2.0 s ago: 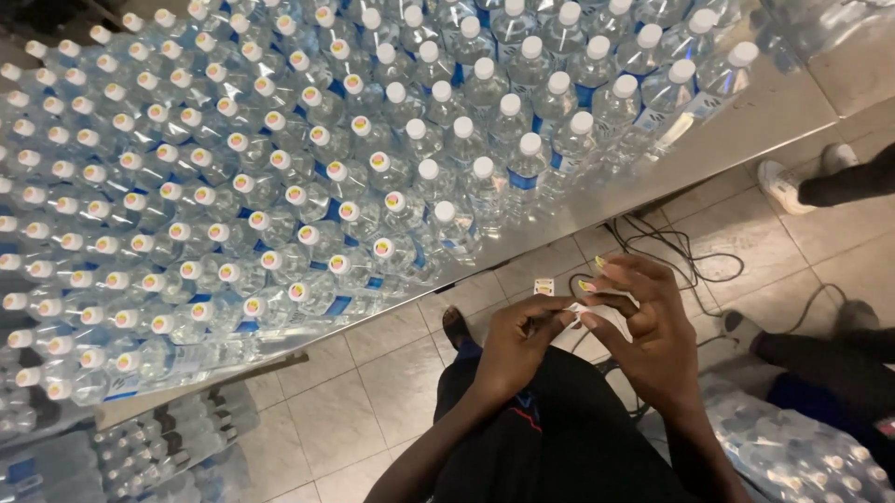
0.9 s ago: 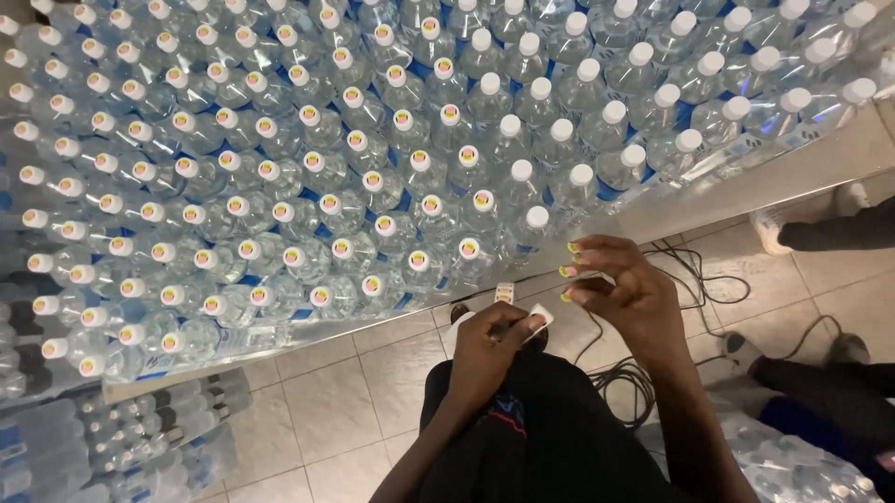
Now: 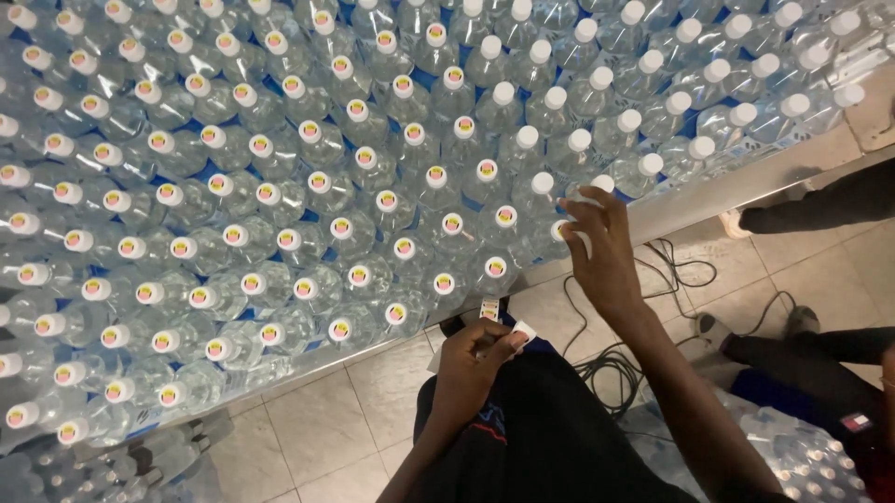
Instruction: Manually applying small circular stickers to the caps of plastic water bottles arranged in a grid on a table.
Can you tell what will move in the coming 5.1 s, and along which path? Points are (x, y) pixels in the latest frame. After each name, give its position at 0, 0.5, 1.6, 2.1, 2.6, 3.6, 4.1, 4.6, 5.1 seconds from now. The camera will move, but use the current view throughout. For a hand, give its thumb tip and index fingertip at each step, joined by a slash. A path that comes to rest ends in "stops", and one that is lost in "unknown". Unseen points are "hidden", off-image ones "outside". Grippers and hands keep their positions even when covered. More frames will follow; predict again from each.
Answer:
white paper strip of round stickers: (520, 335) (533, 315) (516, 308) (511, 308) (502, 307) (508, 304) (501, 306) (492, 305) (492, 307)
round yellow and pink sticker: (564, 210) (564, 204) (541, 182) stops
left hand: (521, 335)/(520, 343) (536, 317)/(532, 325) (518, 309)/(517, 316) (511, 310)/(511, 319) (503, 308)/(504, 318) (509, 305)/(508, 313) (502, 307)/(502, 317) (492, 307)/(492, 320) (494, 308)/(494, 318)
right hand: (566, 226)/(561, 206) (561, 215)/(589, 174) (546, 177)/(552, 136) (547, 150)/(558, 107) (522, 134)/(523, 96) (513, 127)/(513, 92) (506, 88)/(512, 93) (497, 92)/(497, 90) (489, 82)/(493, 85)

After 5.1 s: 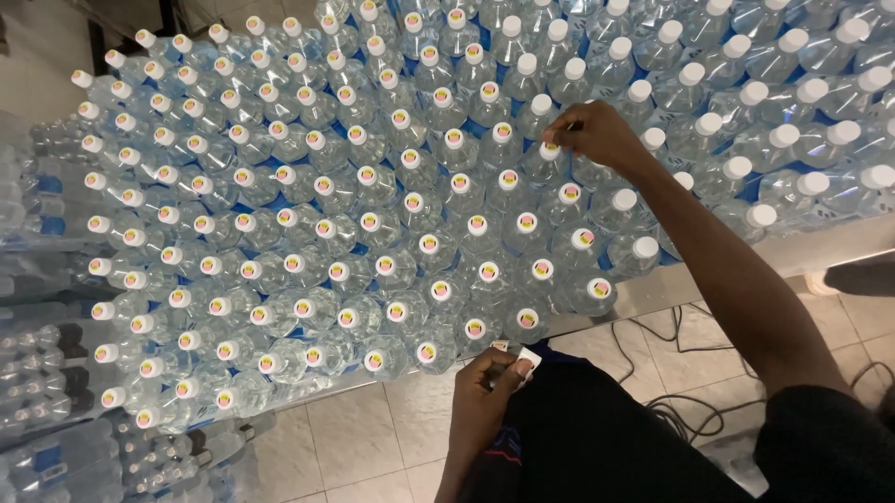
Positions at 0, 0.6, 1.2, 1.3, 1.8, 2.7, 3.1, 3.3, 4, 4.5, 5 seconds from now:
white paper strip of round stickers: (526, 361) (543, 355) (546, 381) (544, 382) (551, 391) (553, 401) (560, 392) (562, 391) (573, 378) (584, 368) (571, 352)
left hand: (527, 362)/(527, 371) (544, 354)/(530, 373) (547, 376)/(546, 366) (542, 377)/(540, 374) (552, 389)/(548, 369) (563, 389)/(549, 391) (563, 389)/(561, 371) (570, 386)/(560, 376) (587, 387)/(580, 348) (586, 362)/(576, 364) (574, 341)/(550, 358)
right hand: (543, 136)/(547, 138) (554, 364)/(544, 341) (560, 380)/(556, 366) (560, 383)/(558, 371) (565, 399)/(581, 368) (575, 409)/(603, 347) (578, 388)/(611, 337) (581, 385)/(606, 341) (593, 386)/(614, 338) (603, 368)/(619, 326) (609, 316)/(614, 265)

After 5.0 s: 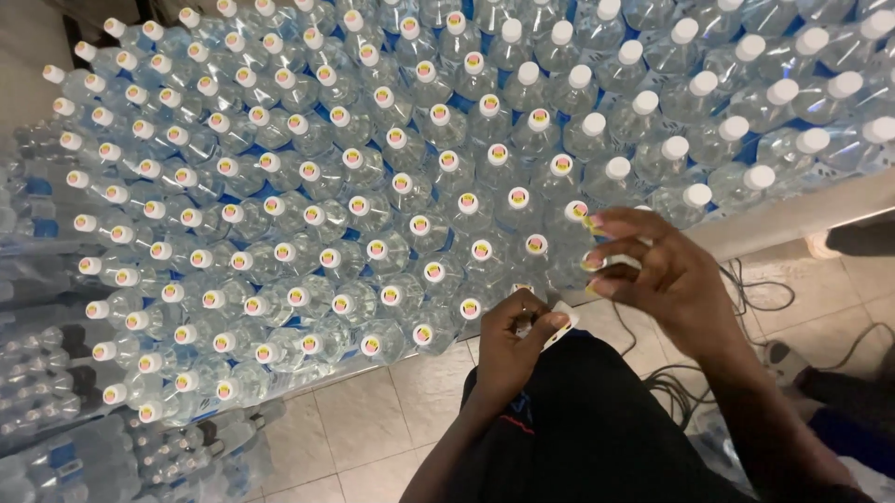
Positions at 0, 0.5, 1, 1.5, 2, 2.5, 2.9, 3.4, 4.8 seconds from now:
white paper strip of round stickers: (561, 323) (533, 345) (539, 334) (536, 329) (530, 322) (534, 320) (527, 326) (526, 328) (543, 317)
left hand: (564, 312)/(541, 331) (531, 333)/(518, 353) (538, 324)/(528, 343) (535, 314)/(524, 337) (529, 311)/(519, 332) (532, 308)/(518, 328) (524, 310)/(509, 335) (524, 313)/(511, 337) (541, 307)/(534, 329)
right hand: (598, 285)/(602, 232) (532, 61)/(539, 27) (527, 63)/(515, 39) (524, 54)/(525, 19) (507, 12)/outside (510, 12)/outside (507, 0)/outside outside outside

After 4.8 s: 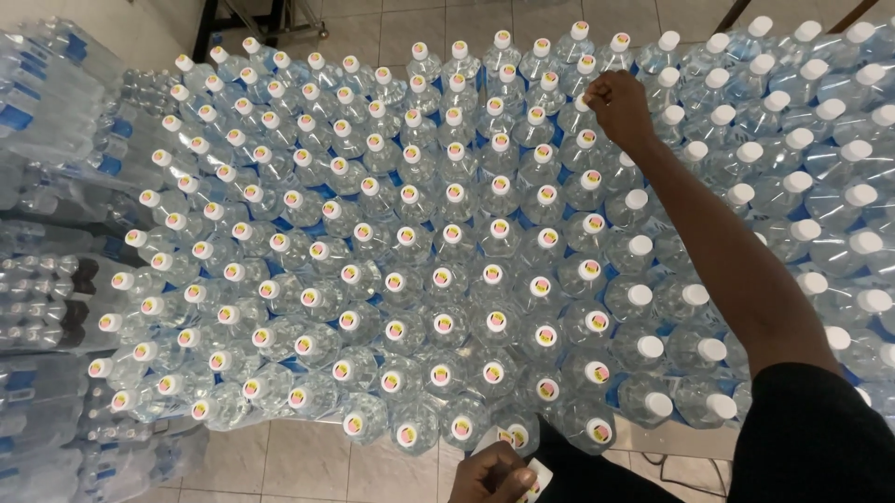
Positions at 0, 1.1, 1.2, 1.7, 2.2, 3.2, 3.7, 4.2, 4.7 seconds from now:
white paper strip of round stickers: (534, 475) outside outside outside outside outside outside outside outside
left hand: (536, 465)/(521, 484) outside outside outside outside outside outside outside outside
right hand: (585, 95)/(589, 96) outside outside outside outside outside outside outside outside

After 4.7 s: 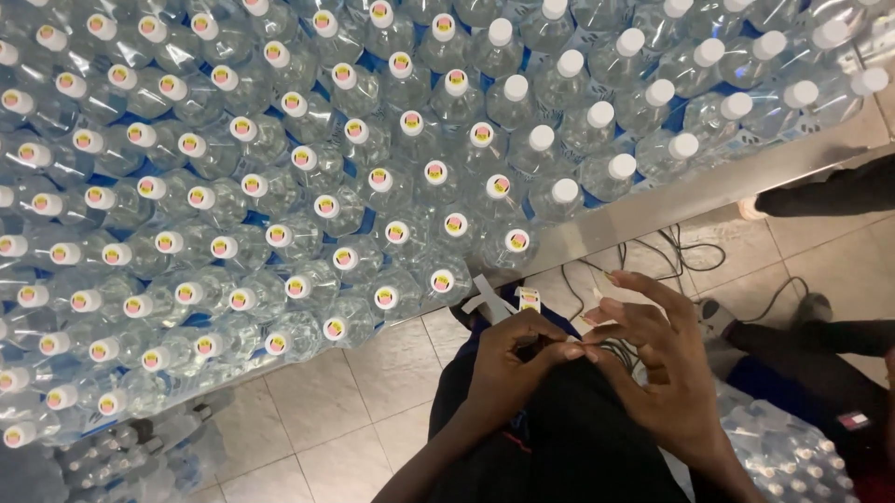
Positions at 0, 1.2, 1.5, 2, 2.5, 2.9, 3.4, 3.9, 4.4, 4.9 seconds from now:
white paper strip of round stickers: (559, 337) (549, 297) (544, 305) (528, 314) (521, 317) (510, 326) (507, 321) (496, 320) (508, 327) (544, 316)
left hand: (579, 346)/(569, 344) (560, 294)/(552, 302) (551, 299)/(544, 308) (531, 307)/(529, 315) (524, 310)/(520, 316) (511, 319)/(506, 324) (509, 313)/(504, 322) (503, 317)/(496, 329) (512, 320)/(502, 331) (552, 312)/(546, 316)
right hand: (591, 350)/(605, 304) (560, 181)/(567, 151) (560, 137)/(570, 99) (539, 131)/(538, 100) (533, 122)/(535, 79) (519, 76)/(519, 45) (513, 81)/(508, 54) (507, 70)/(494, 37) outside (496, 20)/(497, 25)

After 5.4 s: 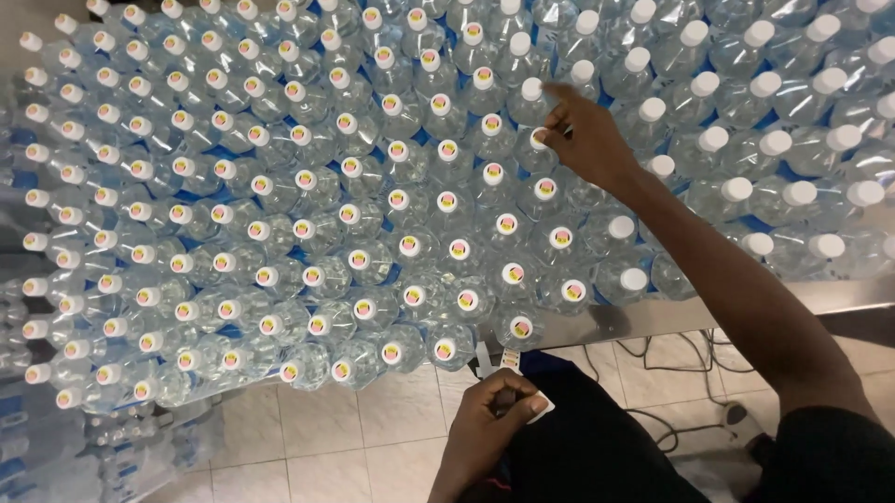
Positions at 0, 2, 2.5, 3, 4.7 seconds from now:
white paper strip of round stickers: (537, 402) outside outside outside (801, 399)
left hand: (542, 399)/(536, 403) outside outside outside (836, 379)/(834, 382)

